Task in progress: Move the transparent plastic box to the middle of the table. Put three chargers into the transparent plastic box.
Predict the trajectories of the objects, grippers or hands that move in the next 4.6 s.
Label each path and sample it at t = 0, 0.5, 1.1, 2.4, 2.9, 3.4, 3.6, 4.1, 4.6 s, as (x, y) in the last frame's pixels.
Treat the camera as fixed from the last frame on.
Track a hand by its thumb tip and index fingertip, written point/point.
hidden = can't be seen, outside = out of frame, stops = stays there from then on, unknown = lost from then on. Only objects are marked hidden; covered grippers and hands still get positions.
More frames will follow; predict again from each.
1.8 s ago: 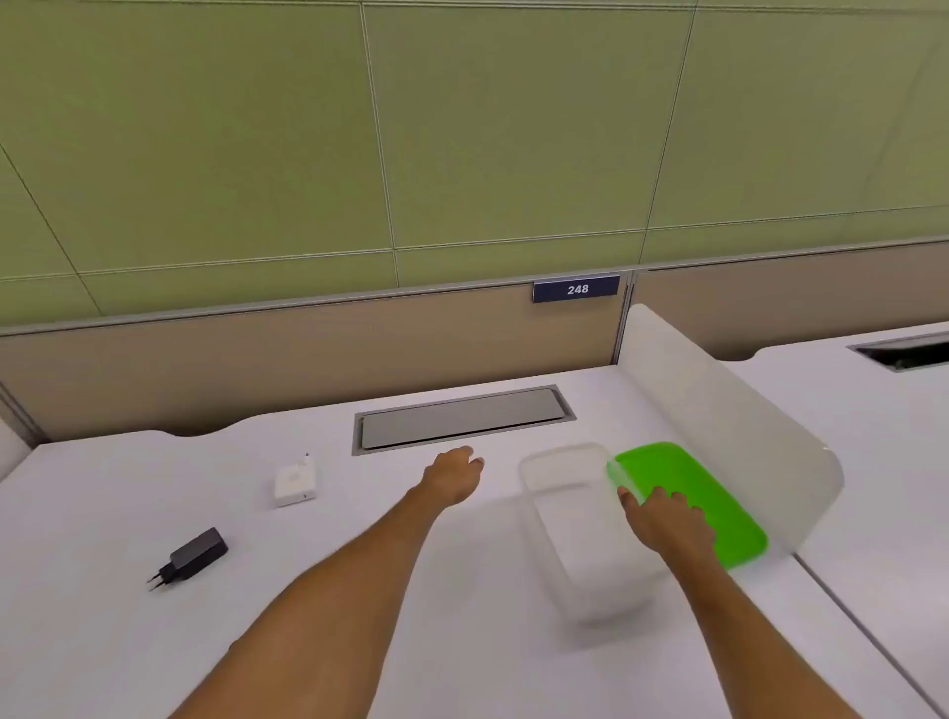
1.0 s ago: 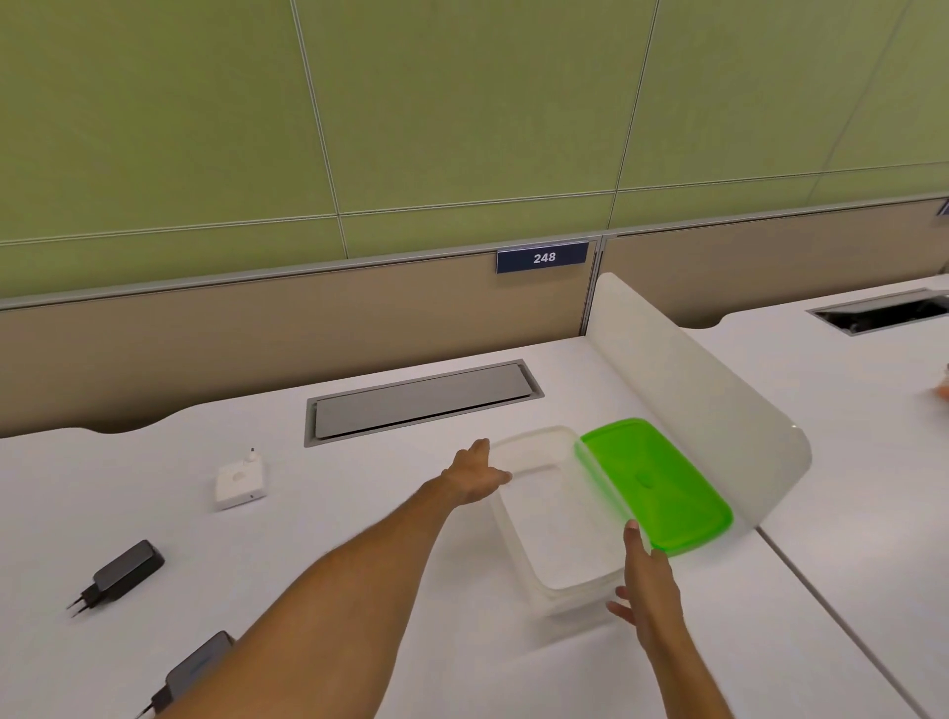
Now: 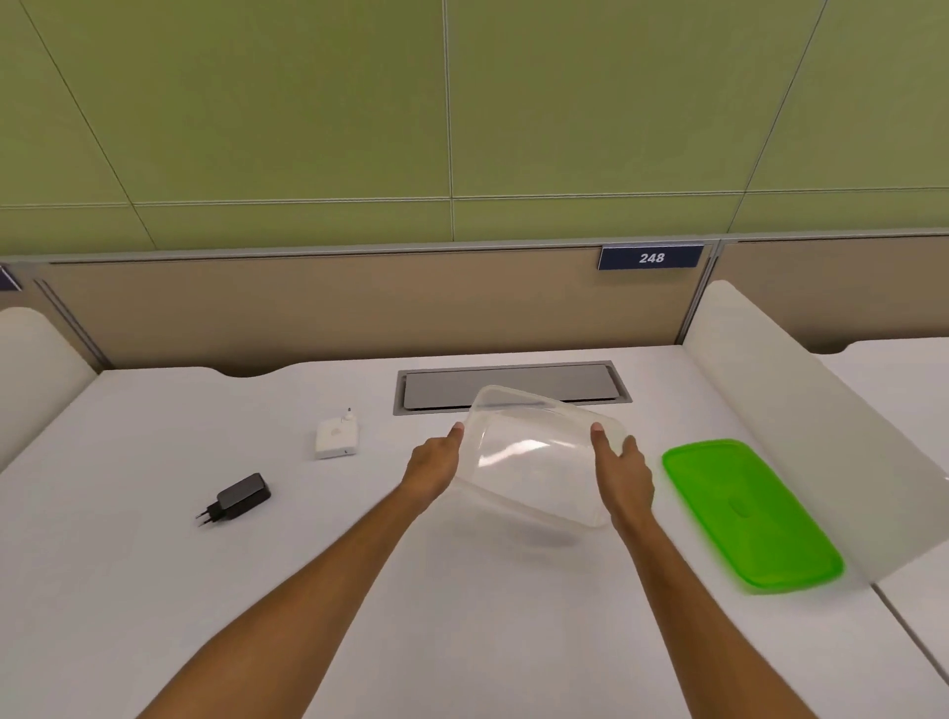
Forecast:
transparent plastic box: (538, 457) (497, 479) (496, 487) (499, 478) stops
dark grey charger: (289, 596) (289, 596) (289, 596) hidden (273, 604) (335, 482) (404, 439) (516, 485) (516, 496)
left hand: (456, 423)/(459, 457) (416, 455)/(425, 500) (409, 486)/(425, 507) unknown
right hand: (601, 426)/(629, 437) (546, 418)/(571, 428) (542, 428)/(569, 431) unknown

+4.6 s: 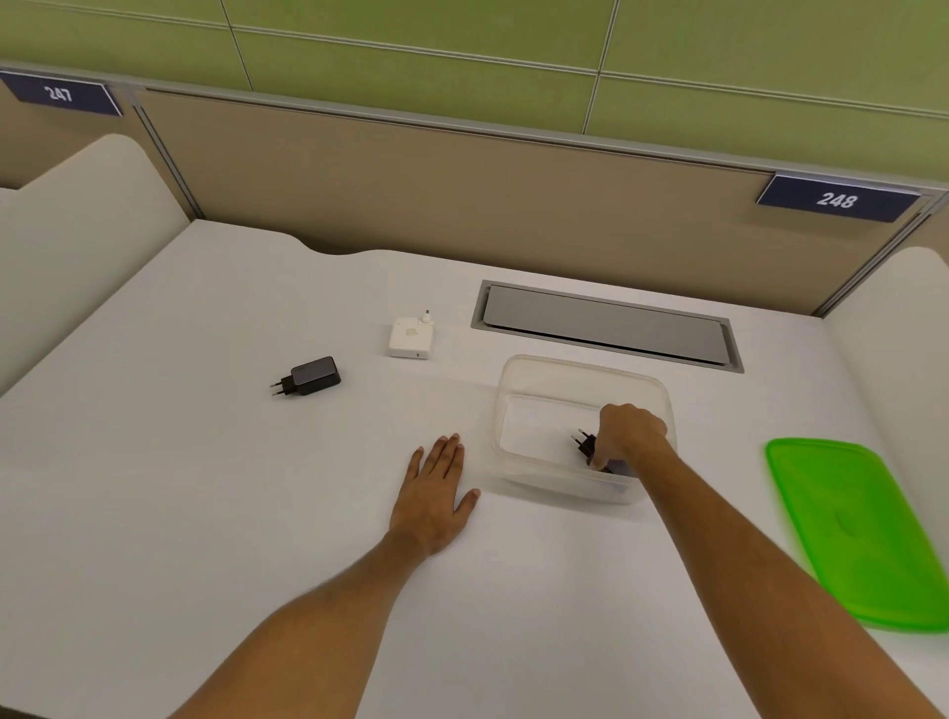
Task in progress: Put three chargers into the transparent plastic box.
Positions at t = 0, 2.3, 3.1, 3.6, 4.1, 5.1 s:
black charger: (310, 377) (384, 340) (540, 434) (537, 450) stops
right hand: (598, 467)/(607, 445) (391, 359)/(407, 334) (545, 449)/(553, 429) (525, 406)/(540, 404) (449, 354)/(452, 340) (413, 365)/(420, 324)

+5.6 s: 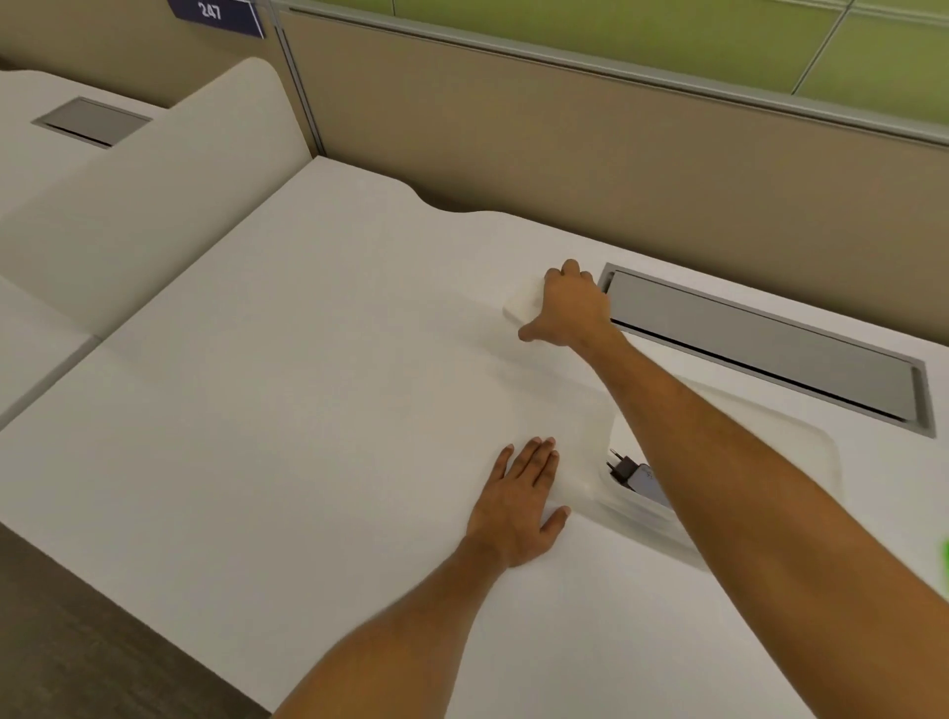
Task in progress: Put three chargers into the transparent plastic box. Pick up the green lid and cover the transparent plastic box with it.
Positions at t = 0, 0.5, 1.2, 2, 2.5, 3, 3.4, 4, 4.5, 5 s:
green lid: (946, 563) (946, 563) (946, 563) (946, 563) (946, 563) outside outside outside outside (863, 472)
white square charger: (529, 305) (651, 327) (668, 434) stops
left hand: (564, 504)/(552, 447) (565, 505)/(552, 448) (566, 506)/(555, 448) (564, 506)/(551, 450) (566, 510)/(552, 452) (564, 501)/(553, 445) (572, 466)/(562, 418) (622, 415)/(608, 363) (698, 385)/(665, 332) (663, 405)/(666, 370)
right hand: (524, 337)/(553, 286) (641, 372)/(686, 305) (662, 477)/(691, 427) (762, 435)/(782, 414) outside outside outside outside outside outside

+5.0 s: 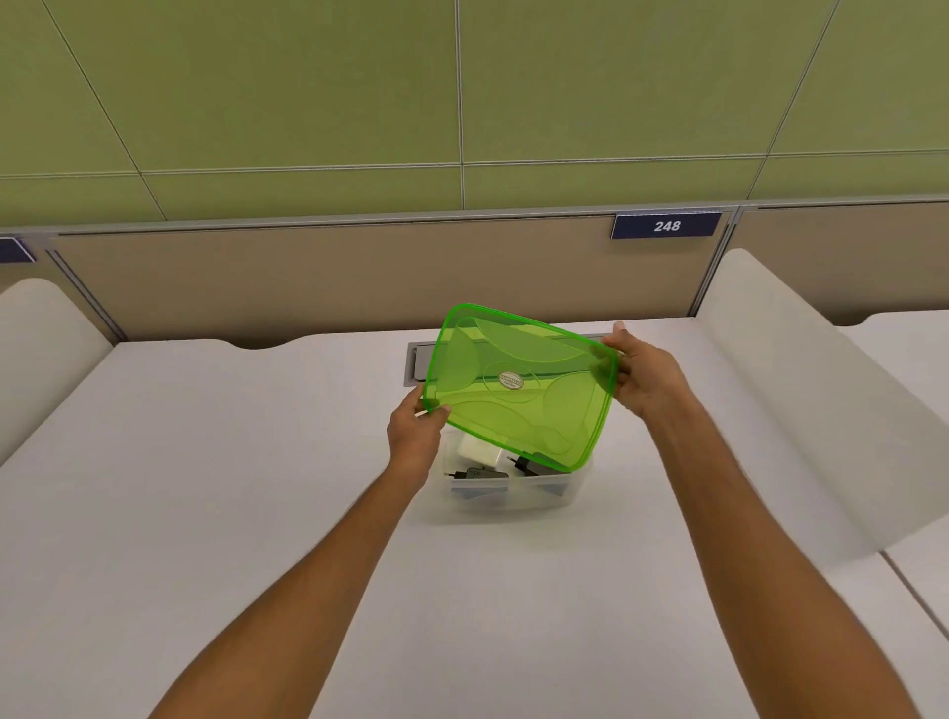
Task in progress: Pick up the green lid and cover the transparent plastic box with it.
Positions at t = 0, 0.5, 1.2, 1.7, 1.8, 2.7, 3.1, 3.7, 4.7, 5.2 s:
green lid: (519, 385) (511, 410) (508, 429) (507, 434) stops
left hand: (447, 411)/(441, 388) (442, 430)/(428, 453) (450, 450)/(427, 468) (443, 451)/(426, 460) (438, 442)/(426, 450) (438, 392)/(445, 400) (436, 394)/(443, 400) (438, 393)/(445, 401) (436, 385)/(442, 404) (440, 426)/(426, 451)
right hand: (606, 331)/(596, 341) (580, 391)/(583, 373) (567, 391)/(569, 383) (566, 393)/(582, 400) (569, 394)/(587, 412) (569, 401)/(586, 424) (569, 394)/(581, 417) (564, 379)/(569, 392) (559, 363)/(571, 395) (568, 408)/(591, 431)

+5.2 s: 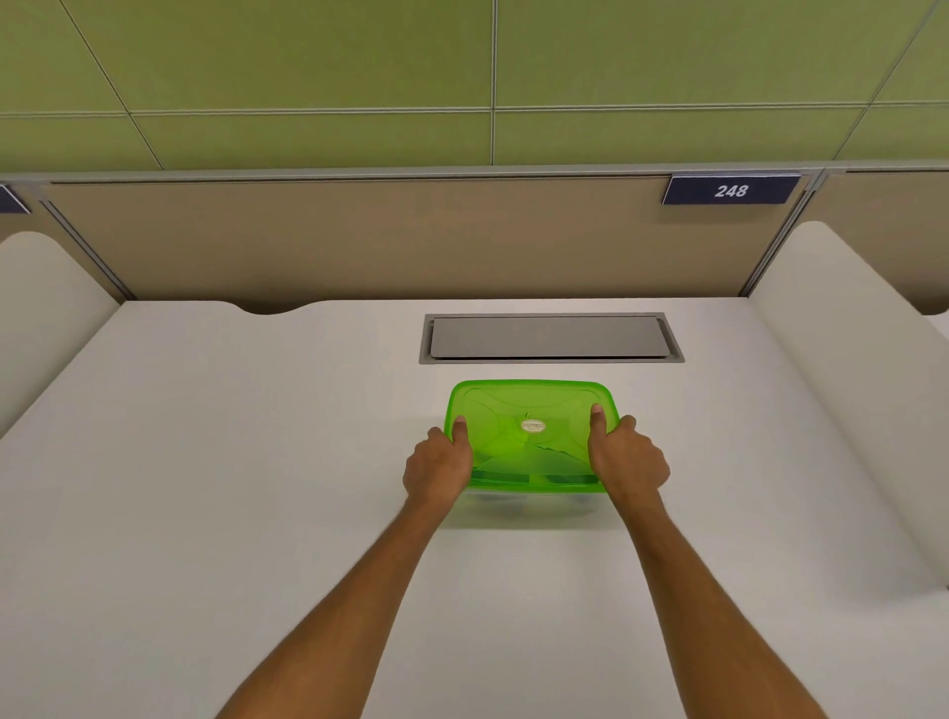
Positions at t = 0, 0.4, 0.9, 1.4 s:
left hand: (456, 419)/(441, 443) (446, 423)/(446, 453) (435, 434)/(444, 456) (437, 431)/(443, 452)
right hand: (602, 407)/(624, 432) (609, 410)/(623, 437) (626, 414)/(626, 437) (626, 413)/(627, 433)

